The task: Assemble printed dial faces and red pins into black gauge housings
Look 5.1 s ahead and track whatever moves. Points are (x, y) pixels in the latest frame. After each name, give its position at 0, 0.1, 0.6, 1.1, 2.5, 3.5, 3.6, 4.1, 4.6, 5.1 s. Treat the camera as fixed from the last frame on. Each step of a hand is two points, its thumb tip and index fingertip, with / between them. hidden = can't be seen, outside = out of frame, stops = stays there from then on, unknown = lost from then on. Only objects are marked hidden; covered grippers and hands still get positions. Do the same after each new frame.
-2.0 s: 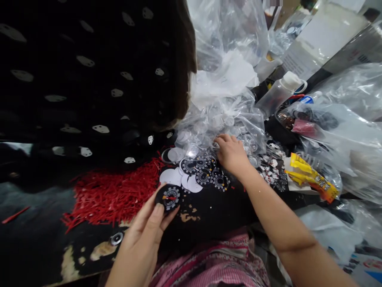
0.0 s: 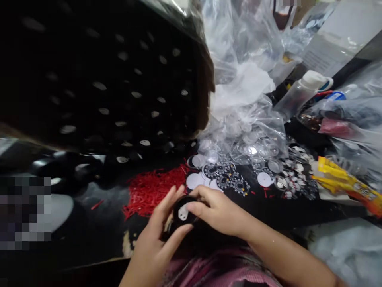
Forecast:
black round gauge housing: (184, 212) (184, 220) (186, 213) (183, 204) (155, 235) (181, 210) (181, 212) (187, 205) (199, 201) (209, 200)
black printed dial face: hidden hidden (222, 185) (204, 201) (157, 235) (185, 208) (186, 211) (189, 205) (201, 200) (209, 200)
small red pin: hidden hidden hidden hidden hidden (186, 210) (188, 209) (194, 204) (200, 200) hidden
left hand: (189, 221)/(180, 191) (184, 222)/(181, 200) (176, 205)/(189, 200) (176, 206)/(182, 193) (153, 232)/(156, 220) (185, 214)/(183, 203) (185, 215)/(183, 203) (186, 218)/(187, 205) (197, 210)/(196, 195) (199, 196)/(209, 191)
right hand: (186, 207)/(188, 206) (187, 213)/(189, 210) (224, 186)/(224, 182) (206, 197)/(200, 193) (181, 209)/(186, 207) (190, 213)/(196, 221) (191, 214)/(197, 223) (191, 206)/(190, 207) (245, 154)/(239, 151) (218, 191)/(207, 182)

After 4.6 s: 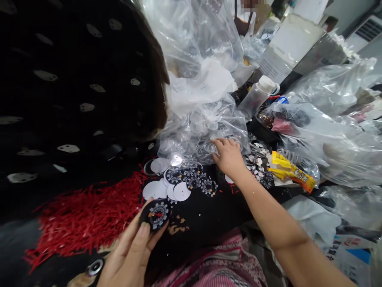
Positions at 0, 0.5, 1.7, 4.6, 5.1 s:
black round gauge housing: (156, 215) (167, 214) hidden hidden hidden
black printed dial face: (158, 214) (167, 213) hidden hidden hidden
left hand: (151, 228)/(152, 208) (152, 212)/(168, 201) (131, 228)/(115, 199) unknown
right hand: (210, 154)/(205, 152) (177, 201)/(164, 193) (165, 207)/(177, 170) (304, 183)/(291, 169) (312, 185)/(302, 178)

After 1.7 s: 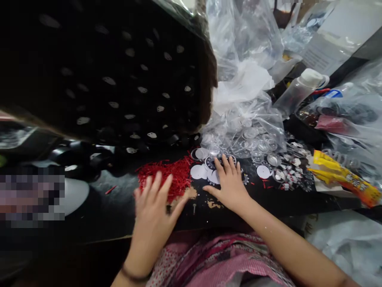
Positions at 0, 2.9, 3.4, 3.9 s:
yellow and orange snack packet: (343, 177) (343, 177) (332, 171) (252, 167)
right hand: (204, 185)/(214, 158) (356, 185)/(337, 169) (371, 193)/(355, 184) (276, 186)/(255, 189)

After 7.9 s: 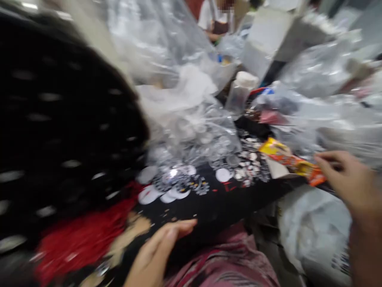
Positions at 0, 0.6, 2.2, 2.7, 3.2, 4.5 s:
left hand: (177, 231)/(187, 237) (107, 217)/(102, 202) unknown
right hand: (304, 160)/(305, 159) (172, 209)/(166, 191) unknown

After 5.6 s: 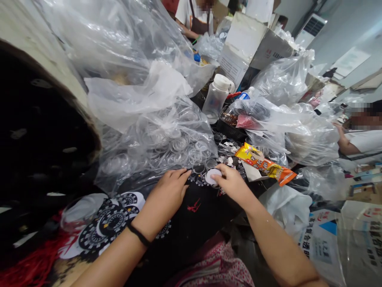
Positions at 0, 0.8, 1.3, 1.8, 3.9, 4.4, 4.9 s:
white-backed printed dial face: (213, 176) (202, 181) (156, 197) (139, 202) hidden hidden hidden
clear plastic bag of gauge covers: (158, 143) (158, 143) (158, 143) (158, 143) (159, 140) (157, 146) (166, 147)
left hand: (186, 183)/(192, 172) (197, 183)/(197, 185) (147, 203)/(148, 195) unknown
right hand: (211, 176)/(209, 173) (204, 176)/(196, 172) (177, 193)/(168, 185) (180, 199)/(177, 186) unknown

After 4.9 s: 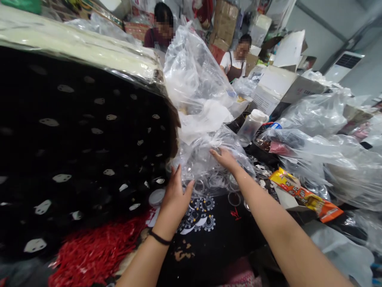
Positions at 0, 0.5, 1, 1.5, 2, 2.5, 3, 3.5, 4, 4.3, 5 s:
black round gauge housing: hidden hidden (118, 212) (145, 260) (151, 236) (150, 251) (151, 247) (147, 250) (157, 253) (141, 282) outside
black printed dial face: hidden hidden hidden hidden hidden hidden (178, 220) (181, 219) (158, 251) (143, 280) outside
left hand: (190, 181)/(179, 165) (153, 221)/(157, 202) (119, 217)/(120, 208) (140, 261)/(147, 238) (142, 245)/(147, 227) (135, 248)/(152, 232) (136, 250)/(150, 235) (133, 252)/(148, 234) (152, 260)/(155, 239) (143, 282)/(145, 262) outside/(95, 265)
right hand: (210, 151)/(214, 147) (211, 165)/(210, 162) (181, 231)/(172, 232) (179, 225)/(175, 227) (200, 236)/(196, 218) (181, 222)/(182, 206) (181, 213)/(183, 215) (183, 211)/(186, 216) (161, 243)/(168, 243) (156, 267)/(146, 263) (140, 240)/(145, 241)

